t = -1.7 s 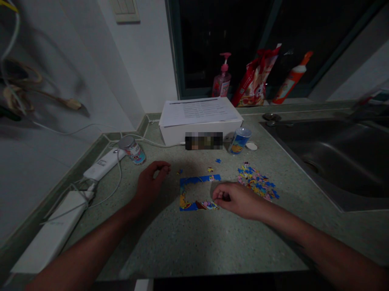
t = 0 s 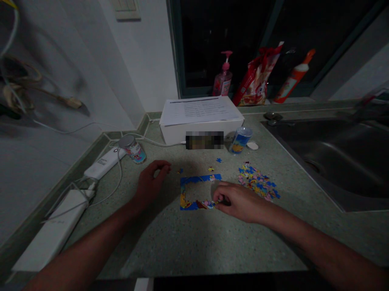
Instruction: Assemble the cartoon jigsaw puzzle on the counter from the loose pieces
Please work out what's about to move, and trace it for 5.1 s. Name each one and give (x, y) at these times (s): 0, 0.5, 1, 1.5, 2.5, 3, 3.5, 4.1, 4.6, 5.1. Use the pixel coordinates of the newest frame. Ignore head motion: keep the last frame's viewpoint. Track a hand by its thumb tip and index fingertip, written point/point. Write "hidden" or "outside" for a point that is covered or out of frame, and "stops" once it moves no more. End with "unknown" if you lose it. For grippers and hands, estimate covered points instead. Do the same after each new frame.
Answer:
yellow puzzle piece: hidden hidden hidden (162, 180) (162, 180) (169, 179) stops
left hand: (167, 166)/(169, 167) (167, 166)/(169, 167) (167, 166)/(168, 167) (162, 161)/(163, 162) (159, 181)/(160, 178) (167, 182)/(168, 179) (161, 170)/(163, 165) stops
right hand: (219, 205)/(217, 205) (220, 202)/(218, 205) (243, 163)/(239, 159) (237, 168)/(232, 162) (234, 169)/(230, 163) (232, 169)/(227, 165) (227, 171)/(223, 168) (226, 172)/(221, 169) (226, 172)/(221, 169) (230, 168)/(225, 164)

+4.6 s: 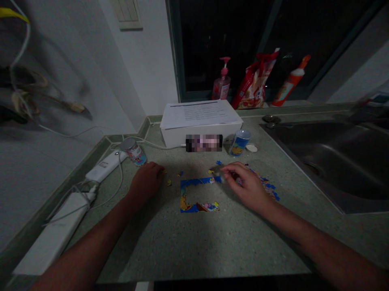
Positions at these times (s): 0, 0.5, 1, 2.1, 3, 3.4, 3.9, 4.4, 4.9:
left hand: (162, 172)/(164, 171) (162, 172)/(164, 170) (162, 172)/(163, 171) (167, 173)/(170, 170) (168, 172)/(169, 171) (170, 173)/(171, 169) (170, 173)/(171, 171) (169, 171)/(169, 169) (164, 168)/(166, 165)
right hand: (225, 175)/(220, 172) (230, 170)/(224, 166) (227, 173)/(222, 168) (226, 173)/(221, 168) (226, 173)/(221, 170) (226, 173)/(220, 170) (225, 173)/(220, 170) (224, 171)/(219, 169) (210, 172)/(208, 173)

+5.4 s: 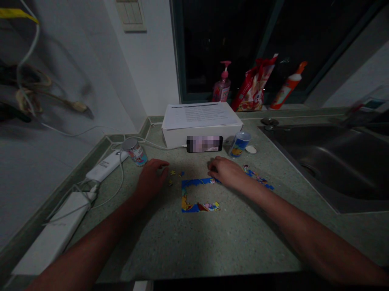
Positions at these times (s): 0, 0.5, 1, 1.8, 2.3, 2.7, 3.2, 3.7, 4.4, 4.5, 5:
yellow puzzle piece with dark markings: hidden hidden hidden (224, 187) (232, 201) (235, 207) (224, 201) (221, 205) stops
right hand: (211, 173)/(210, 172) (211, 173)/(211, 172) (211, 173)/(211, 172) (225, 185)/(223, 186) (235, 202)/(232, 206) (239, 210)/(236, 212) (227, 200)/(222, 199) (221, 204)/(216, 206) (220, 203)/(216, 206) (220, 202)/(217, 205) (222, 201)/(219, 205)

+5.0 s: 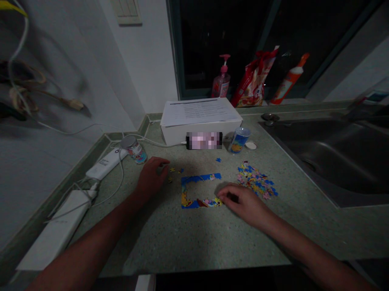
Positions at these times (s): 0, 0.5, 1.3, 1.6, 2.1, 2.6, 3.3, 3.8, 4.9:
right hand: (221, 197)/(218, 201) (224, 204)/(217, 201) (226, 206)/(221, 201) (228, 206)/(222, 203) (229, 206)/(225, 203) (230, 205)/(228, 206) (225, 201)/(222, 204) (225, 200)/(222, 203) (224, 205)/(218, 202)

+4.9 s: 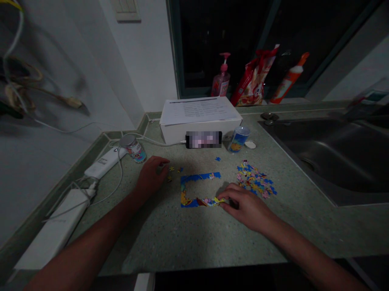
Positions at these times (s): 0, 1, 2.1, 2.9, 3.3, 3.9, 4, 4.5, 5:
yellow puzzle piece: (170, 179) (170, 179) (170, 179) (169, 178) (178, 180) (193, 196) (195, 198) stops
left hand: (166, 167)/(168, 164) (165, 166)/(168, 164) (170, 176)/(168, 173) (169, 180)/(168, 177) (179, 180)/(178, 176) (194, 196)/(192, 185) (195, 197)/(193, 187) stops
right hand: (223, 203)/(217, 201) (225, 199)/(223, 203) (236, 165)/(230, 163) (232, 169)/(226, 168) (210, 191)/(205, 184) (197, 203)/(194, 193) (197, 203)/(194, 193) (197, 204)/(195, 196) (200, 201)/(195, 196)

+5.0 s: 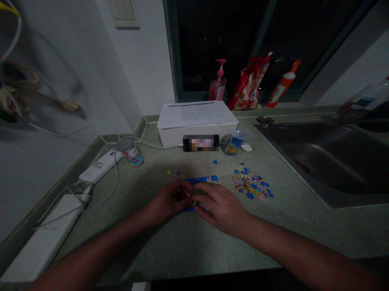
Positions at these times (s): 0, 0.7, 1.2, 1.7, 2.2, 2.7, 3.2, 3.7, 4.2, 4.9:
yellow puzzle piece: (194, 204) (224, 192) (224, 203) stops
left hand: (194, 202)/(191, 192) (179, 181)/(179, 177) (179, 181)/(180, 178) (180, 182)/(180, 177) (179, 182)/(180, 177) (180, 182)/(180, 178) (180, 182)/(180, 177) (180, 182)/(180, 178) (172, 174)/(173, 173) (167, 176)/(169, 171)
right hand: (198, 206)/(192, 200) (229, 195)/(227, 190) (229, 206)/(226, 202) (227, 207)/(224, 204) (227, 208)/(223, 203) (226, 207)/(221, 202) (226, 207)/(221, 201) (226, 206)/(221, 201) (235, 191)/(229, 186) (226, 174)/(222, 170)

